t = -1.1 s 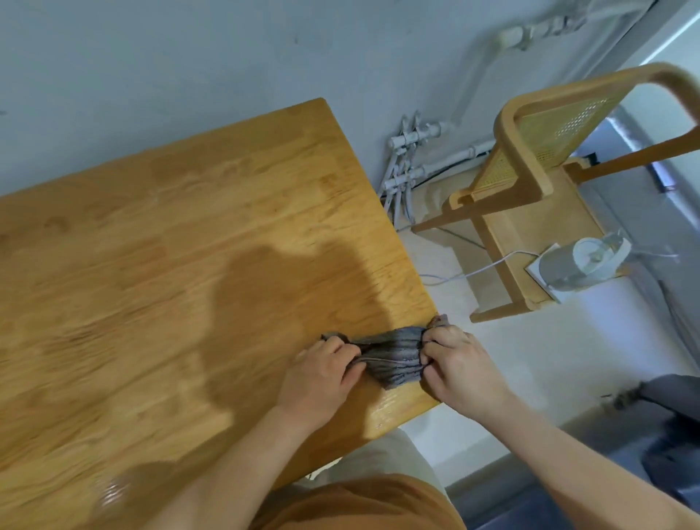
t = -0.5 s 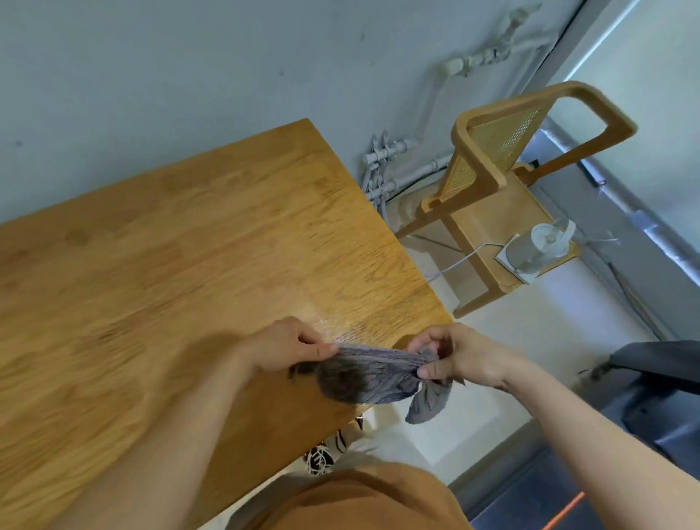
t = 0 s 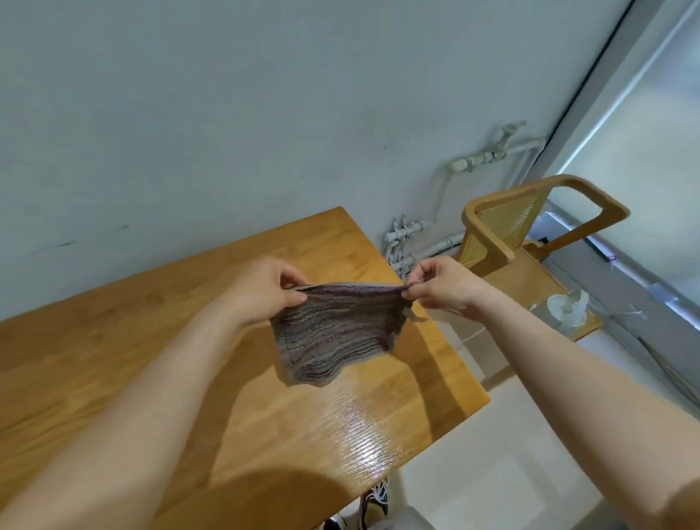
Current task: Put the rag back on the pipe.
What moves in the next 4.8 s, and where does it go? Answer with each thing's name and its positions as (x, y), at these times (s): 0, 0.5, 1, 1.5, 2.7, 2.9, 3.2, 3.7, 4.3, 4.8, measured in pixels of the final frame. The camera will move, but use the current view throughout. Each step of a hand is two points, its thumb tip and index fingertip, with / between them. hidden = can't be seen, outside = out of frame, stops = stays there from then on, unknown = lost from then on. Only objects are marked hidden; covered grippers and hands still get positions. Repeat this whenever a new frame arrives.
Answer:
gray striped rag: (339, 326) (334, 294) (361, 394) (357, 378) (367, 384) (372, 353) (452, 250) (582, 212) (586, 194) (530, 137)
left hand: (305, 295)/(311, 290) (290, 338)/(296, 331) (316, 451)/(322, 448) (300, 360)/(299, 357) (320, 385)/(300, 385) (322, 377)/(313, 369) (375, 205)/(394, 230) (517, 219)/(504, 196) (544, 184)/(551, 164) (499, 144)/(503, 136)
right hand: (406, 298)/(414, 290) (417, 317)/(414, 313) (442, 435)/(436, 427) (409, 351)/(412, 349) (417, 355)/(411, 355) (441, 329)/(435, 331) (529, 199)/(512, 196) (665, 152)/(643, 159) (621, 186)/(610, 175) (561, 125)/(558, 115)

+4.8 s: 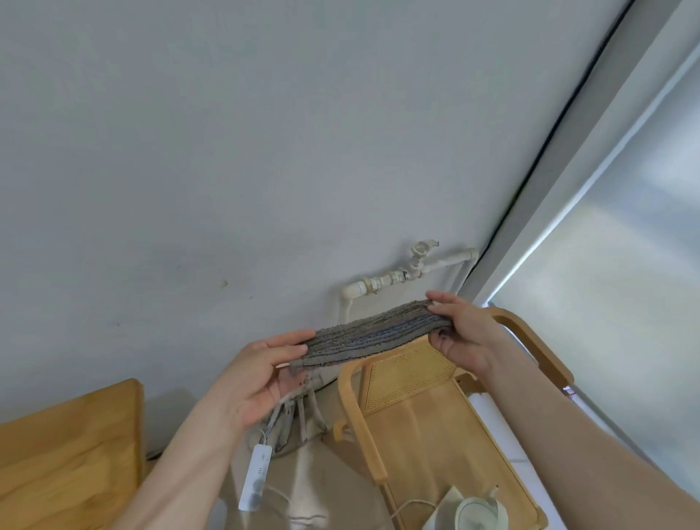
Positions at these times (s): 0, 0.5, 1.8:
gray striped rag: (370, 335) (375, 262) (369, 277)
left hand: (308, 354)/(318, 338) (335, 273)/(341, 267) (341, 289)/(340, 277)
right hand: (426, 310)/(422, 295) (412, 251)/(404, 242) (393, 277)/(394, 265)

